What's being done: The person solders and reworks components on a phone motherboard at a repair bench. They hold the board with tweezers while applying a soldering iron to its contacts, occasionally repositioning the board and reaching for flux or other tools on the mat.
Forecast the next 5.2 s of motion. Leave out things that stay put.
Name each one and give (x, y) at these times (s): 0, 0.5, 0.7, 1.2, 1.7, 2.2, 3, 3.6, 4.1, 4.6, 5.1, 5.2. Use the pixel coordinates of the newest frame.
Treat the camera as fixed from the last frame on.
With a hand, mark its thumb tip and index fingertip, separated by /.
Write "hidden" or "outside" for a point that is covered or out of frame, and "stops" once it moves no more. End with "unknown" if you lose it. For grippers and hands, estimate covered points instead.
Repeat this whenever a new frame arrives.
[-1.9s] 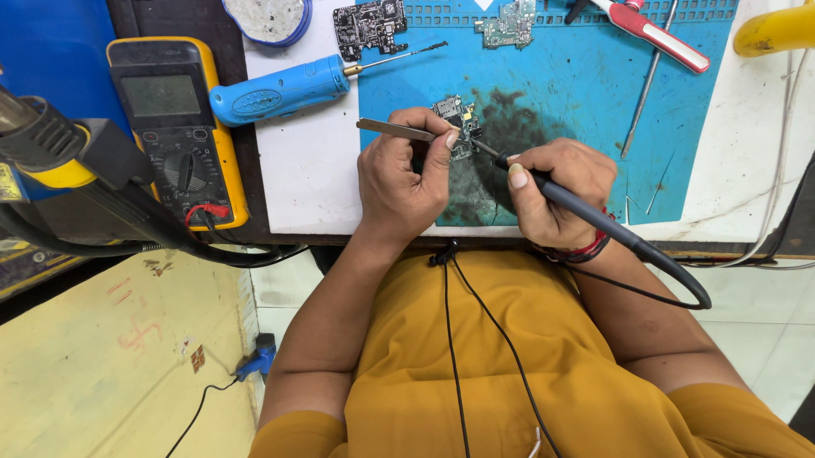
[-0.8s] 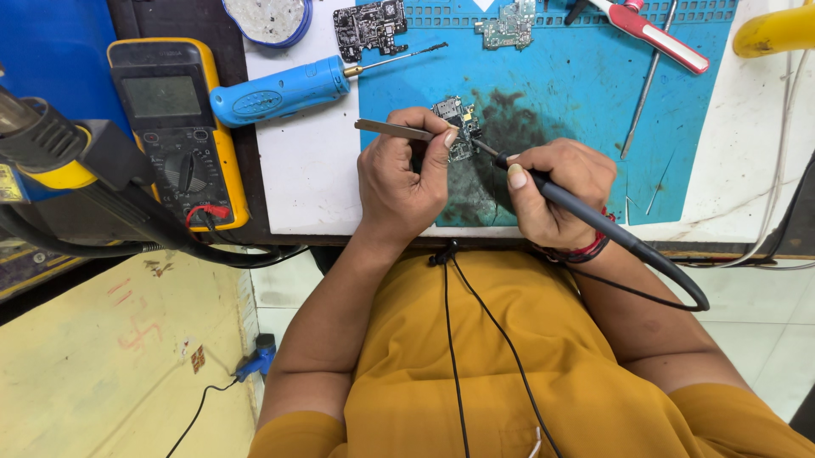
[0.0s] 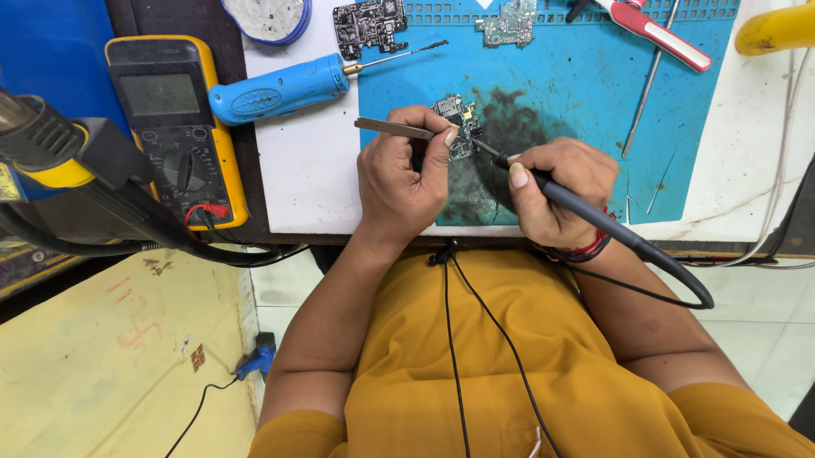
metal tweezers: (405, 130) (405, 132) (405, 132) (406, 131) (406, 131) (407, 131) (407, 131) (408, 131) (408, 128) (349, 134) (335, 137) (334, 140)
dark grey soldering iron: (562, 196) (560, 197) (561, 196) (560, 196) (561, 194) (563, 195) (568, 195) (565, 195) (570, 190) (492, 156) (479, 154) (484, 154)
left hand: (451, 127)/(441, 126) (451, 130)/(442, 127) (451, 130)/(442, 127) (451, 130)/(442, 127) (451, 128)/(442, 127) (452, 130)/(443, 127) (452, 129)/(443, 128) (452, 130)/(443, 129) (452, 129)/(444, 126) (387, 122)/(371, 113) (366, 123)/(349, 116) (364, 128)/(347, 119)
right hand: (516, 161)/(526, 165) (515, 163)/(525, 167) (516, 164)/(524, 166) (516, 162)/(524, 165) (517, 160)/(526, 163) (518, 161)/(528, 165) (523, 159)/(531, 164) (524, 157)/(532, 163) (531, 155)/(536, 159) (476, 175)/(471, 111) (453, 164)/(462, 100) (445, 160)/(472, 92)

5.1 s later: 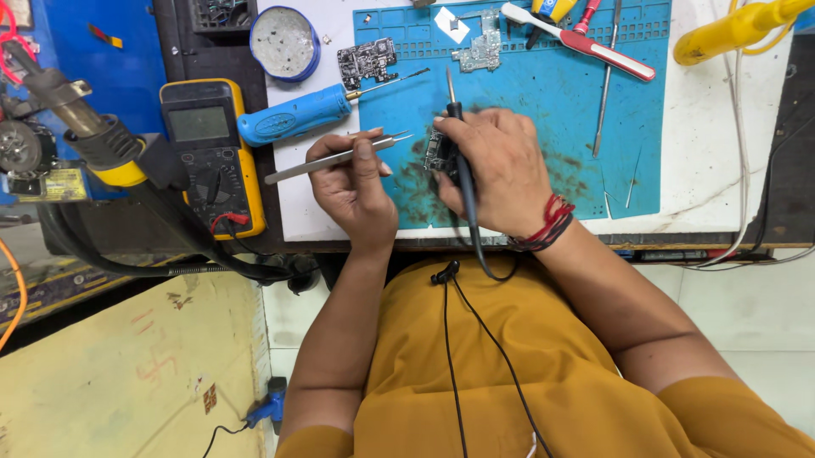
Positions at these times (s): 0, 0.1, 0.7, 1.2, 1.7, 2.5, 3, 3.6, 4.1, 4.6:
metal tweezers: (337, 158) (337, 161) (364, 155) (384, 164) stops
dark grey soldering iron: (463, 165) (469, 166) (520, 153) (540, 195) (539, 195) (531, 200) stops
left hand: (364, 145)/(350, 141) (362, 149)/(348, 143) (408, 148)/(395, 144) (423, 158)/(411, 154) stops
right hand: (442, 178)/(444, 119) (435, 174)/(453, 113) (490, 137)/(513, 110) (492, 171)/(499, 175) (491, 172)/(499, 176) (487, 183)/(492, 175) stops

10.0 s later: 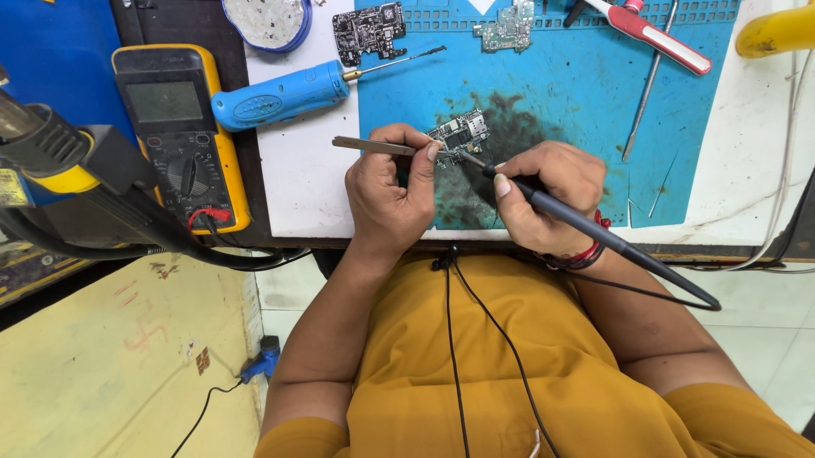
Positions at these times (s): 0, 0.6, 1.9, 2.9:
right hand: (501, 175)/(512, 172) (500, 165)/(503, 143) (501, 174)/(510, 169) (497, 174)/(506, 171)

